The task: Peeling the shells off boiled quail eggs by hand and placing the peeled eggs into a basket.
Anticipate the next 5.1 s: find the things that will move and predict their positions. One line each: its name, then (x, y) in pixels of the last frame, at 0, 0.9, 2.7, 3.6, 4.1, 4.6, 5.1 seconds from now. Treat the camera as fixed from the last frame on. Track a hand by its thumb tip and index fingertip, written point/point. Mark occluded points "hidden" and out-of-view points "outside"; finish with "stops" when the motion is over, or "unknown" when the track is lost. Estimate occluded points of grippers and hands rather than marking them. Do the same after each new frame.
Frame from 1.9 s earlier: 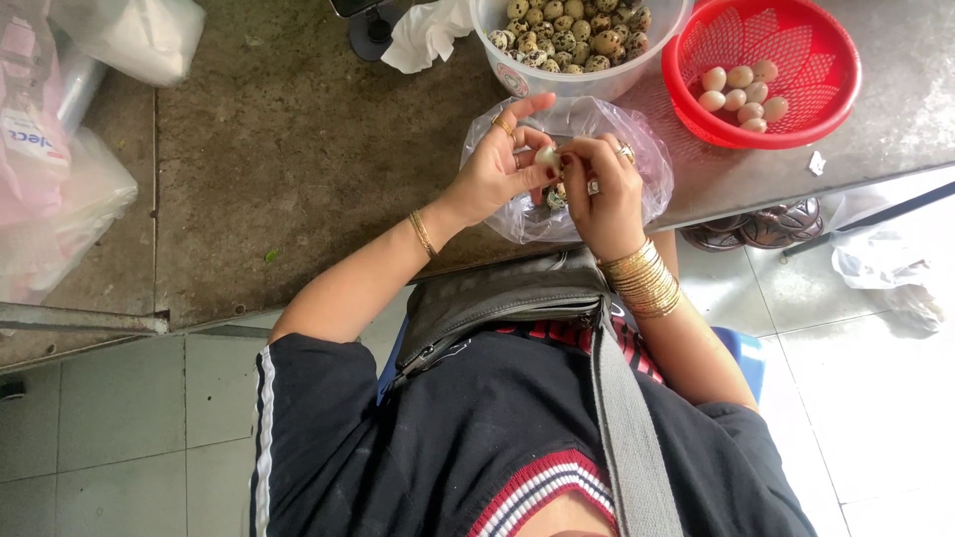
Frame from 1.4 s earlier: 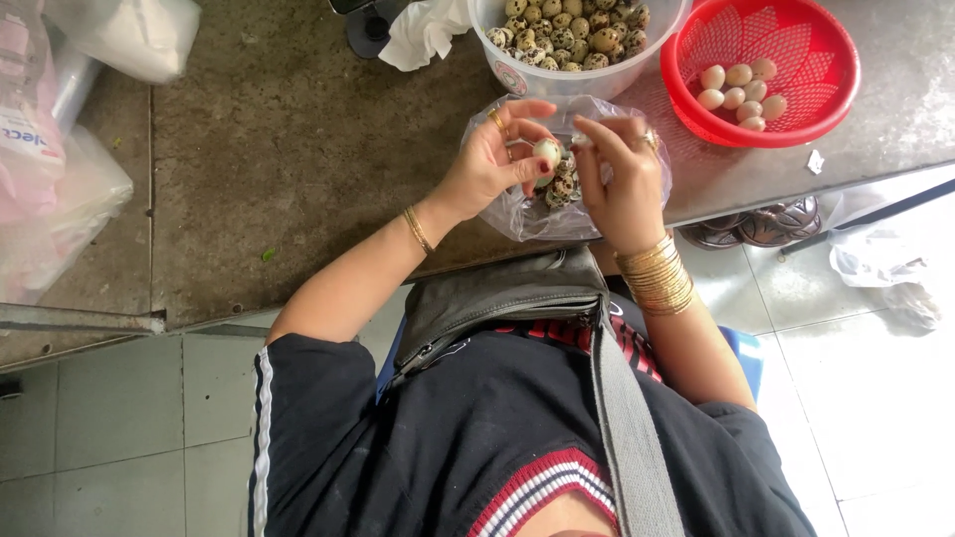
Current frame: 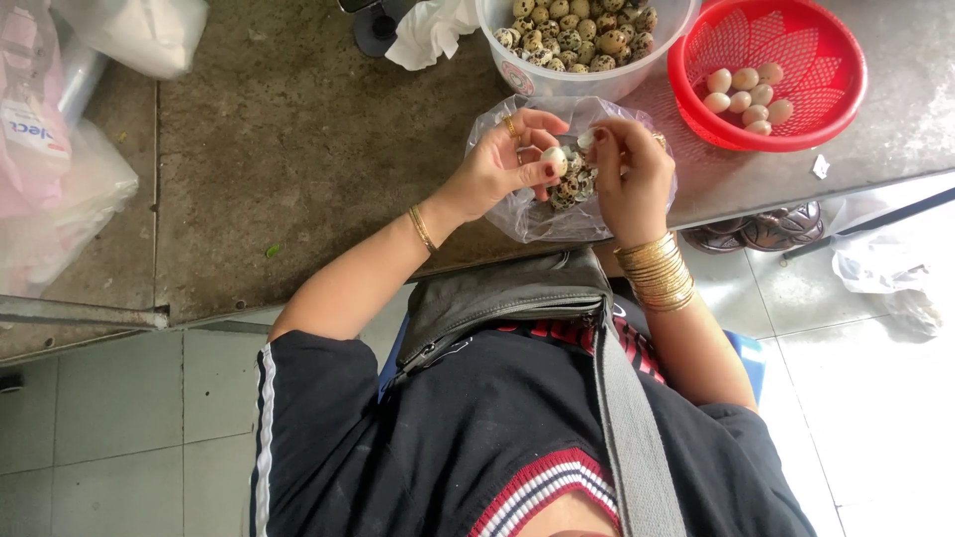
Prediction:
quail egg: (554, 160) (557, 148) (717, 58) stops
quail egg: hidden hidden hidden (581, 131) (571, 150) (572, 141) (575, 152)
left hand: (558, 165)/(562, 126) (555, 157)/(558, 112) (619, 1)/outside (588, 142)/(593, 111) (570, 147)/(569, 127) (567, 151)/(568, 129) (571, 165)/(573, 136)
right hand: (605, 132)/(594, 126) (590, 143)/(576, 138) (713, 82)/(710, 67) (597, 140)/(600, 129) (590, 145)/(585, 144) (586, 147)/(588, 134) (606, 143)/(600, 149)

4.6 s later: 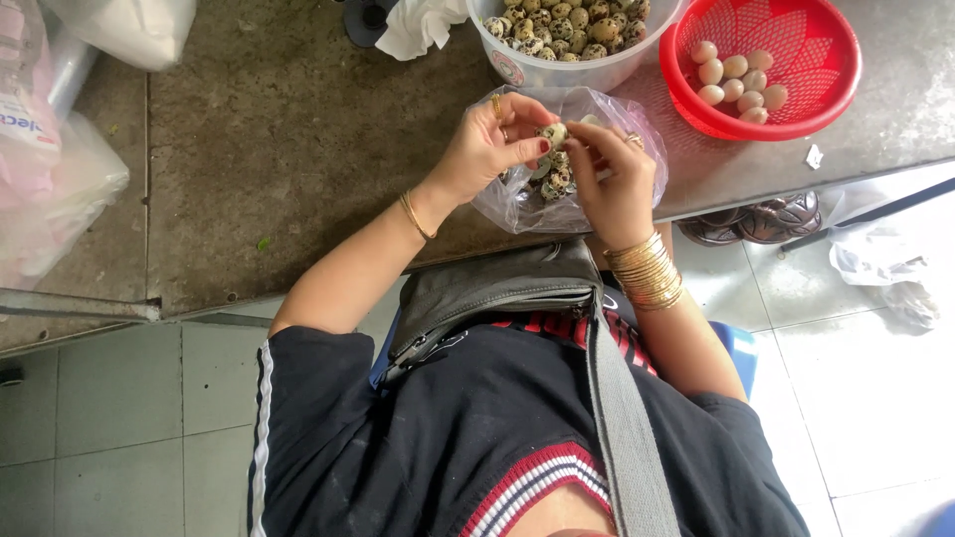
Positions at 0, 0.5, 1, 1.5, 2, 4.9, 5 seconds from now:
quail egg: (554, 136) (556, 147) (554, 133) (549, 129) (557, 136) (733, 105) (733, 105)
right hand: (568, 142)/(570, 129) (589, 138)/(583, 144) (562, 141)/(564, 128) (561, 143)/(570, 118) (570, 139)/(573, 132) (572, 155)/(575, 152) (579, 150)/(577, 146)

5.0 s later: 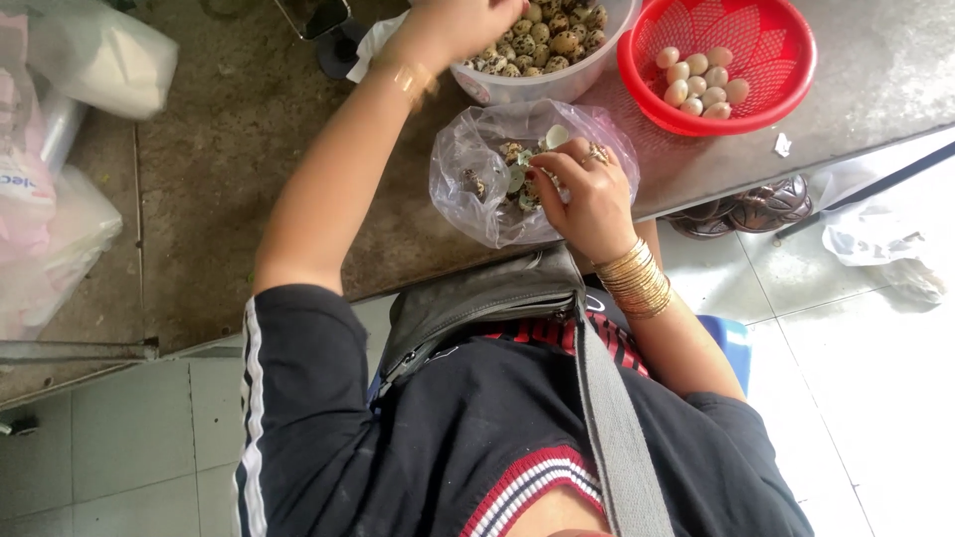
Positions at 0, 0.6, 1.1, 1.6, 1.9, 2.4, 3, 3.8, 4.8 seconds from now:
quail egg: hidden (444, 134) (511, 161) (518, 161) (517, 169) (519, 159) (524, 160) (512, 159) (515, 149)
left hand: outside/(524, 12) (449, 141)/(451, 129) (520, 175)/(516, 141) (523, 172)/(522, 144) (529, 185)/(523, 151) (527, 177)/(523, 141) (527, 176)/(523, 152) (520, 169)/(512, 151) (520, 165)/(519, 131)
right hand: (538, 167)/(535, 164) (533, 166)/(529, 156) (527, 164)/(521, 159) (535, 162)/(530, 157) (535, 165)/(528, 163) (552, 144)/(547, 144) (551, 147)/(541, 148) (538, 155)/(537, 157) (544, 144)/(540, 149)

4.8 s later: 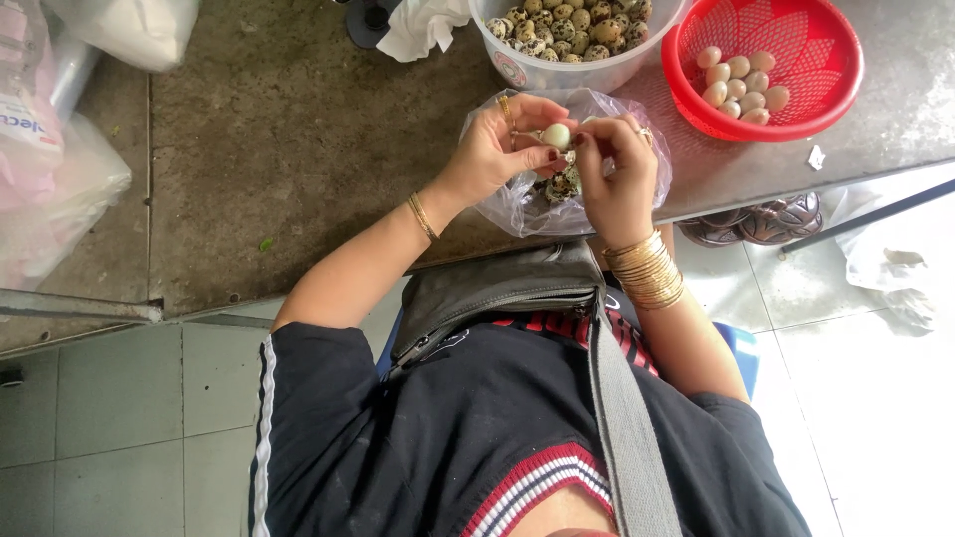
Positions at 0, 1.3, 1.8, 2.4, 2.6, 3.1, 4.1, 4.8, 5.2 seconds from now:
quail egg: (557, 136) (553, 134) (715, 59) hidden hidden hidden hidden hidden hidden
quail egg: hidden hidden hidden hidden hidden (544, 9) hidden (560, 143) (562, 143)
left hand: (561, 153)/(565, 117) (548, 132)/(558, 120) (727, 70)/(733, 42) (539, 30)/(548, 32) (528, 43)/(546, 50) (547, 20)/outside (432, 117)/(432, 114) (566, 154)/(569, 128) (568, 158)/(568, 122)
right hand: (586, 134)/(582, 138) (574, 138)/(580, 129) (577, 158)/(582, 131) (586, 155)/(585, 138) (584, 156)/(584, 141) (586, 148)/(586, 138) (577, 144)/(582, 147) (578, 142)/(577, 139) (593, 130)/(582, 129)

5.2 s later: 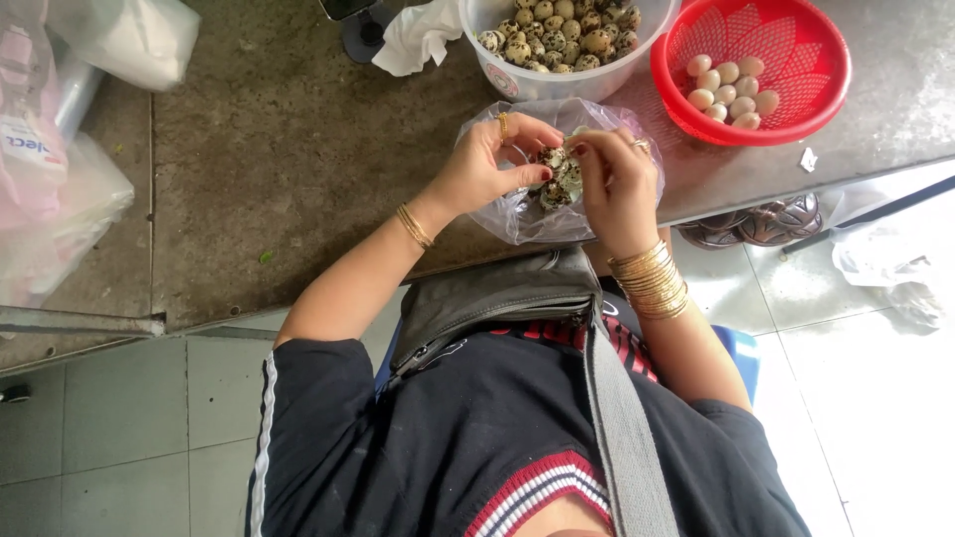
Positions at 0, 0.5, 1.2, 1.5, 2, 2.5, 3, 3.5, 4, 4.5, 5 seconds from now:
quail egg: (552, 158) (558, 155) (554, 153) (545, 144) (541, 150) (544, 139) (554, 152) (547, 156) (543, 146) (550, 146) (543, 148)
left hand: (558, 173)/(557, 138) (561, 175)/(558, 138) (558, 171)/(553, 138) (557, 163)/(550, 117) (552, 162)/(541, 135) (556, 161)/(549, 118) (561, 169)/(560, 130) (555, 173)/(558, 109) (555, 163)/(549, 103) (560, 165)/(554, 95) (556, 166)/(546, 99)
right hand: (582, 145)/(571, 144) (586, 138)/(577, 134) (579, 139)/(568, 136) (576, 137)/(580, 149) (561, 145)/(546, 135) (563, 142)/(562, 129) (579, 138)/(576, 140) (604, 120)/(599, 122) (566, 146)/(552, 137) (579, 138)/(570, 135) (573, 141)/(569, 137)

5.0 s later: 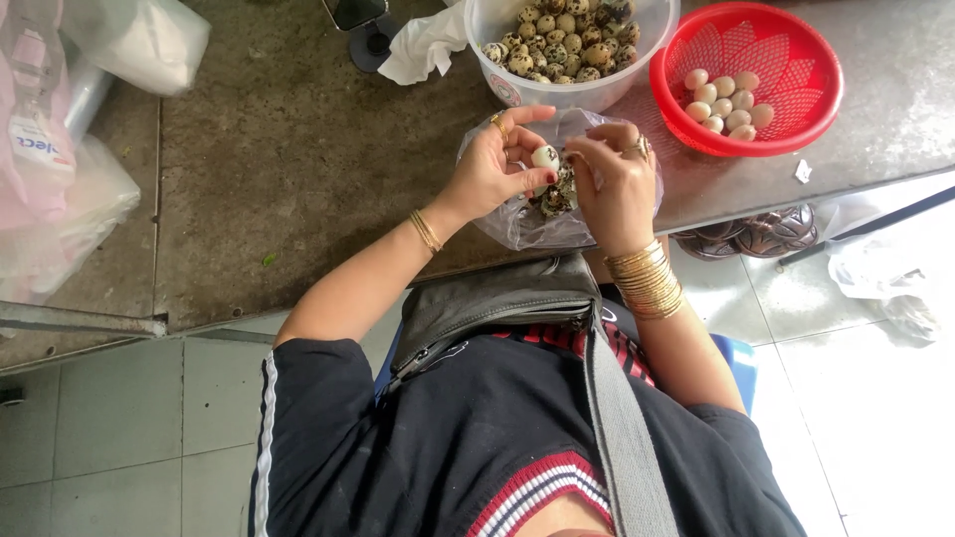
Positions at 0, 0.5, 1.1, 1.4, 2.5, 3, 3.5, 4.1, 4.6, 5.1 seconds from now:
left hand: (557, 176)/(548, 111) (562, 182)/(552, 114) (546, 153)/(545, 142) (545, 154)/(541, 147) (548, 155)/(545, 144) (538, 138)/(544, 125) (546, 148)/(551, 138) (552, 163)/(549, 146) (551, 161)/(548, 126) (547, 151)/(549, 125)
right hand: (575, 152)/(570, 148) (566, 153)/(555, 151) (570, 150)/(577, 164) (554, 162)/(547, 146) (569, 158)/(551, 142) (572, 147)/(565, 133) (572, 151)/(561, 138) (570, 147)/(565, 145) (568, 145)/(568, 153) (572, 143)/(571, 146)

